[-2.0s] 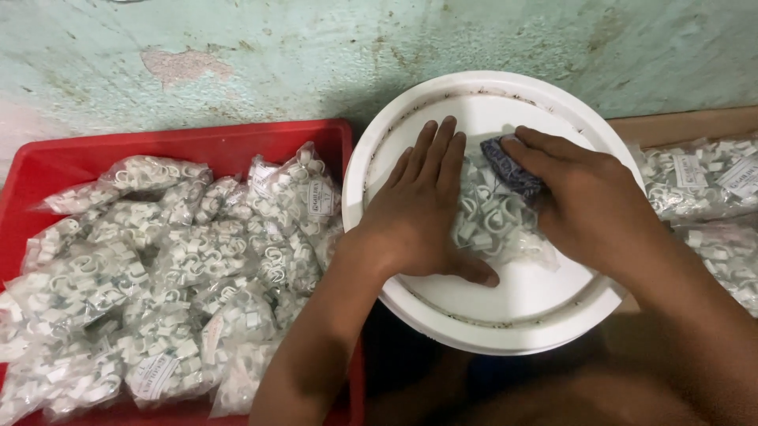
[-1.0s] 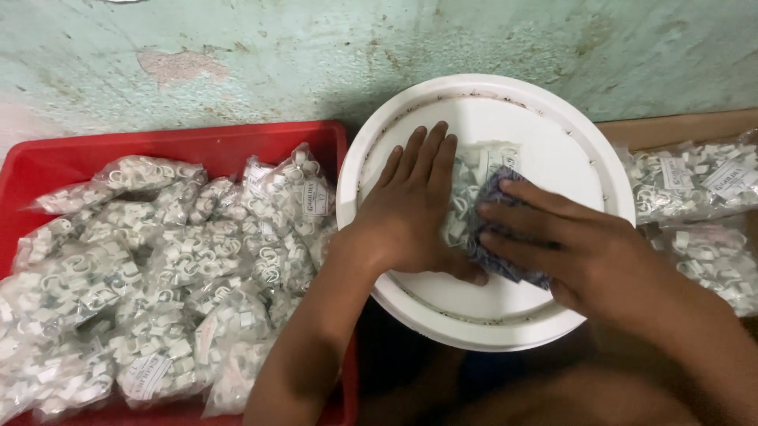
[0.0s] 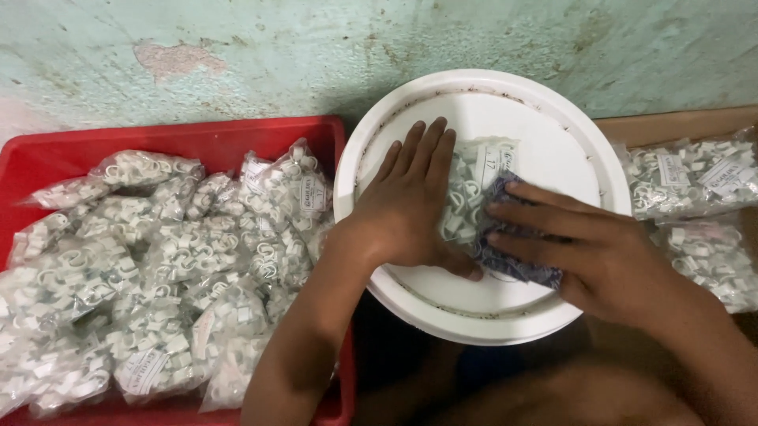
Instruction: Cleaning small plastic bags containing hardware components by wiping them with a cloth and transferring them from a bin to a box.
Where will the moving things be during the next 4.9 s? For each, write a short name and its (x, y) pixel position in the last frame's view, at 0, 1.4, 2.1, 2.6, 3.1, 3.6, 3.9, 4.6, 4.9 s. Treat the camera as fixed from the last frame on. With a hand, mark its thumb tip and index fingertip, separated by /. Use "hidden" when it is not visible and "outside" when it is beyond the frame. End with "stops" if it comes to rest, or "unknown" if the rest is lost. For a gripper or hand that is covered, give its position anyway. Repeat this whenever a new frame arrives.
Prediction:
blue patterned cloth: (514, 232) (505, 233) (511, 237) (484, 171) (522, 245) (502, 194) (517, 247) (515, 227) (505, 211)
clear plastic bag of white clips: (476, 195) (475, 192) (476, 194) (476, 212) (474, 198) (469, 208) (476, 197) stops
right hand: (552, 247)/(496, 242) (564, 267)/(497, 213) (577, 275)/(513, 206) (533, 197)/(477, 148) (575, 266)/(499, 250) (554, 209)/(481, 194) (569, 260)/(491, 267) (542, 243)/(491, 244) (545, 224)/(484, 204)

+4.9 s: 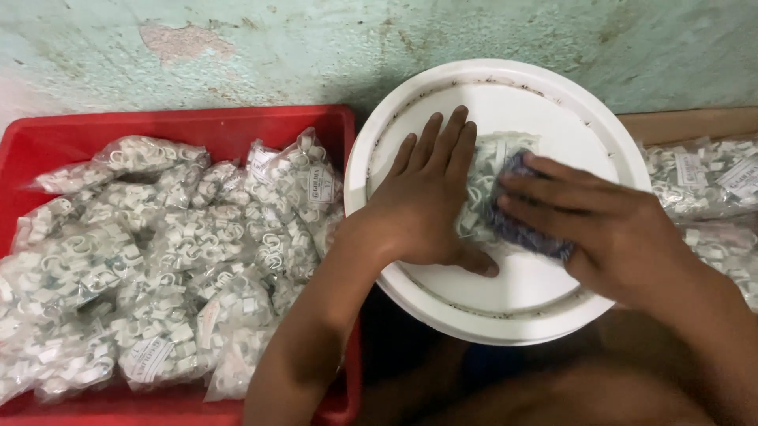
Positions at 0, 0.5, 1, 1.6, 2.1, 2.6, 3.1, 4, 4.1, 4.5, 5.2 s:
blue patterned cloth: (525, 208) (527, 206) (528, 179) (530, 232) (520, 199) (528, 221) (555, 182) (542, 261) (591, 230) (556, 221) (511, 150)
clear plastic bag of white clips: (488, 194) (484, 195) (496, 208) (492, 191) (488, 198) (489, 190) (501, 202) (509, 162) (505, 166) (506, 167) (504, 192)
left hand: (494, 275)/(470, 125) (493, 276)/(471, 127) (492, 279)/(472, 128) (489, 279)/(472, 127) (490, 280)/(472, 128) (492, 282)/(474, 129) (513, 241)/(484, 121) (509, 198)/(461, 117) (505, 207)/(476, 123) (496, 208)/(489, 122) (507, 222)/(475, 120)
right hand: (566, 223)/(505, 200) (568, 222)/(504, 212) (568, 204)/(509, 166) (591, 264)/(521, 204) (569, 221)/(502, 187) (578, 245)/(506, 235) (609, 203)/(543, 170) (591, 274)/(519, 249) (614, 248)/(577, 212) (607, 240)/(541, 208) (557, 174)/(500, 123)

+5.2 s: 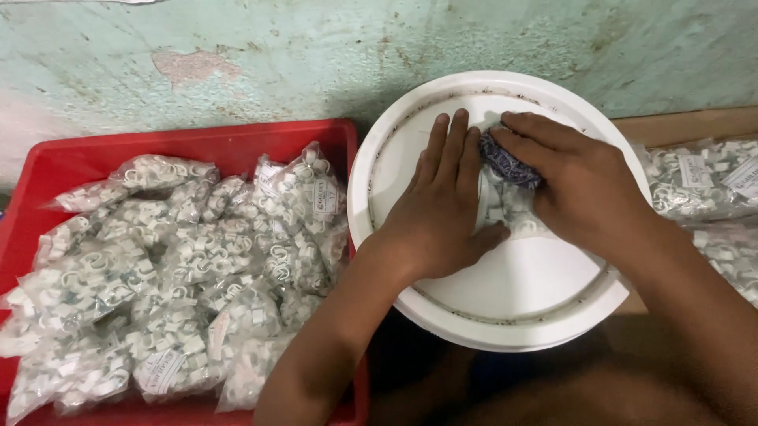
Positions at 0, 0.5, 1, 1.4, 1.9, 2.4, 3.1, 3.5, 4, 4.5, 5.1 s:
blue patterned cloth: (509, 159) (524, 202) (522, 227) (500, 152) (515, 221) (498, 163) (500, 167) (532, 238) (504, 190) (545, 213) (535, 237)
clear plastic bag of white clips: (503, 199) (498, 187) (496, 181) (500, 202) (490, 183) (497, 213) (500, 211) (495, 187) (493, 198) (497, 190) (496, 182)
left hand: (507, 229)/(472, 131) (502, 244)/(473, 140) (503, 252)/(459, 130) (502, 249)/(457, 132) (500, 251)/(459, 133) (502, 251)/(458, 135) (503, 251)/(460, 134) (496, 255)/(461, 135) (504, 255)/(461, 136) (503, 257)/(461, 134) (498, 253)/(463, 135)
right hand: (555, 180)/(497, 133) (571, 228)/(513, 187) (562, 254)/(511, 212) (540, 168)/(485, 132) (547, 253)/(502, 213) (539, 182)/(488, 141) (543, 185)/(491, 144) (590, 269)/(516, 232) (557, 223)/(485, 191) (563, 233)/(527, 202) (602, 258)/(517, 233)

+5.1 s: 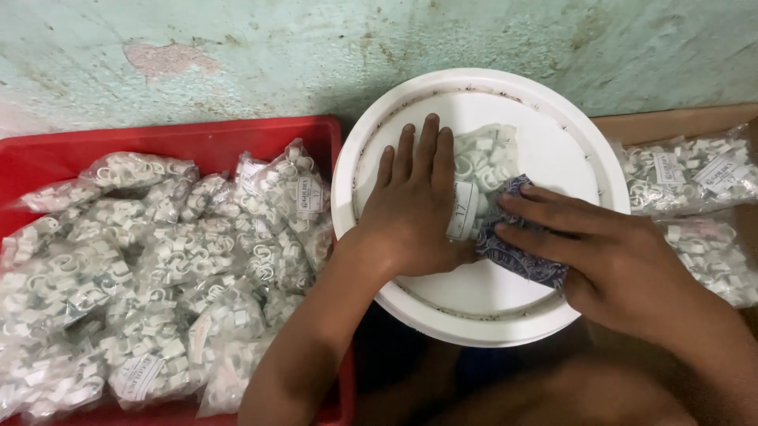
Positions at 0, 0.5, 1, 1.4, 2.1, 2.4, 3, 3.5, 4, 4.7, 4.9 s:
blue patterned cloth: (519, 234) (487, 154) (480, 177) (478, 200) (473, 186) (482, 215) (509, 182) (459, 155) (482, 221) (500, 238) (486, 181)
clear plastic bag of white clips: (481, 180) (485, 205) (479, 215) (471, 188) (464, 206) (471, 180) (475, 206) (480, 211) (478, 183) (479, 184) (480, 209)
left hand: (483, 250)/(447, 132) (507, 244)/(444, 124) (501, 254)/(430, 129) (497, 256)/(429, 128) (499, 259)/(426, 131) (493, 257)/(424, 131) (497, 269)/(429, 135) (496, 266)/(427, 139) (473, 257)/(430, 137) (483, 261)/(428, 136) (501, 262)/(430, 135)
right hand: (584, 254)/(502, 231) (533, 177)/(477, 134) (512, 194)/(468, 170) (522, 232)/(466, 192) (509, 204)/(464, 173) (530, 241)/(467, 214) (542, 212)/(514, 158) (487, 156)/(444, 137) (530, 259)/(469, 215) (556, 275)/(487, 222) (530, 212)/(481, 160)

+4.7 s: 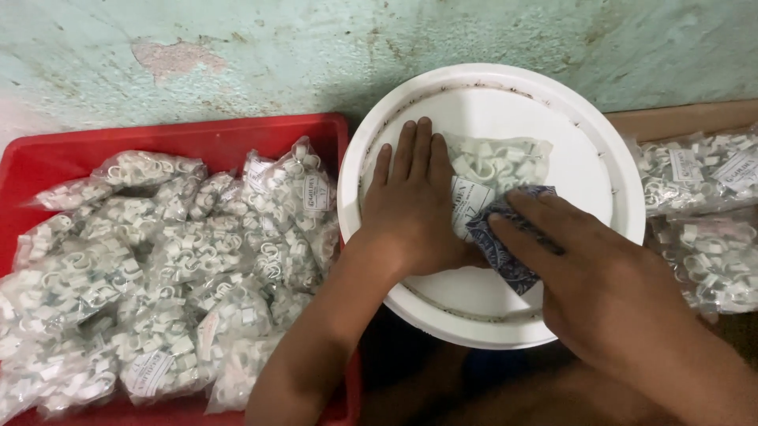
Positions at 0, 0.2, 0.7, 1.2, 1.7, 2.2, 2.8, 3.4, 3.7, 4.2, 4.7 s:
blue patterned cloth: (512, 239) (497, 181) (523, 156) (517, 187) (502, 169) (525, 215) (556, 177) (573, 222) (528, 175) (530, 169) (579, 235)
clear plastic bag of white clips: (490, 183) (491, 209) (497, 204) (492, 202) (498, 212) (498, 200) (508, 209) (496, 215) (499, 217) (498, 218) (494, 214)
left hand: (494, 262)/(438, 135) (512, 263)/(440, 134) (509, 268)/(443, 134) (512, 264)/(442, 133) (510, 264)/(444, 130) (507, 272)/(459, 138) (505, 264)/(493, 131) (498, 193)/(487, 131) (505, 203)/(490, 130) (507, 204)/(488, 133) (504, 196)/(476, 122)
right hand: (570, 277)/(499, 222) (543, 212)/(493, 159) (556, 179)/(516, 133) (558, 213)/(507, 176) (546, 185)/(494, 145) (566, 244)/(512, 205) (595, 205)/(555, 154) (598, 235)/(566, 219) (552, 206)/(520, 168) (555, 190)/(540, 195) (597, 250)/(568, 230)

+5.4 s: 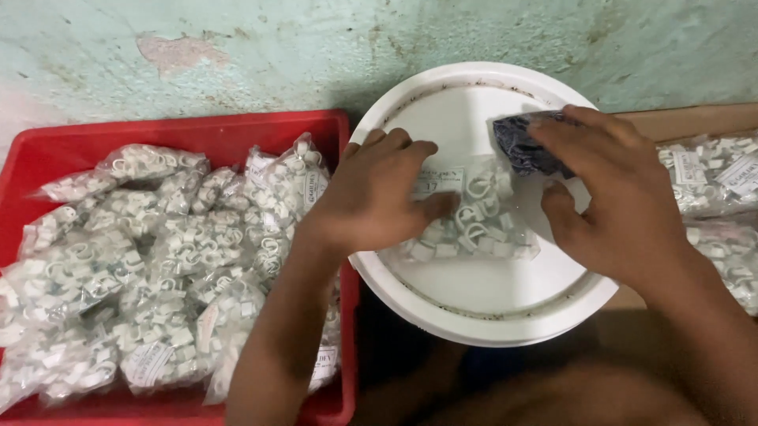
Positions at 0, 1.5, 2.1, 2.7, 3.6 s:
blue patterned cloth: (531, 142) (568, 145) (574, 159) (520, 178) (528, 175)
clear plastic bag of white clips: (471, 211) (502, 197) (505, 203) (498, 201) (503, 204)
left hand: (457, 199)/(432, 156) (513, 247)/(487, 203) (500, 237)/(479, 140) (501, 243)/(462, 132) (501, 246)/(487, 138)
right hand: (560, 186)/(538, 130) (567, 159)/(572, 143) (616, 189)/(578, 136) (546, 199)/(509, 163) (583, 203)/(520, 158)

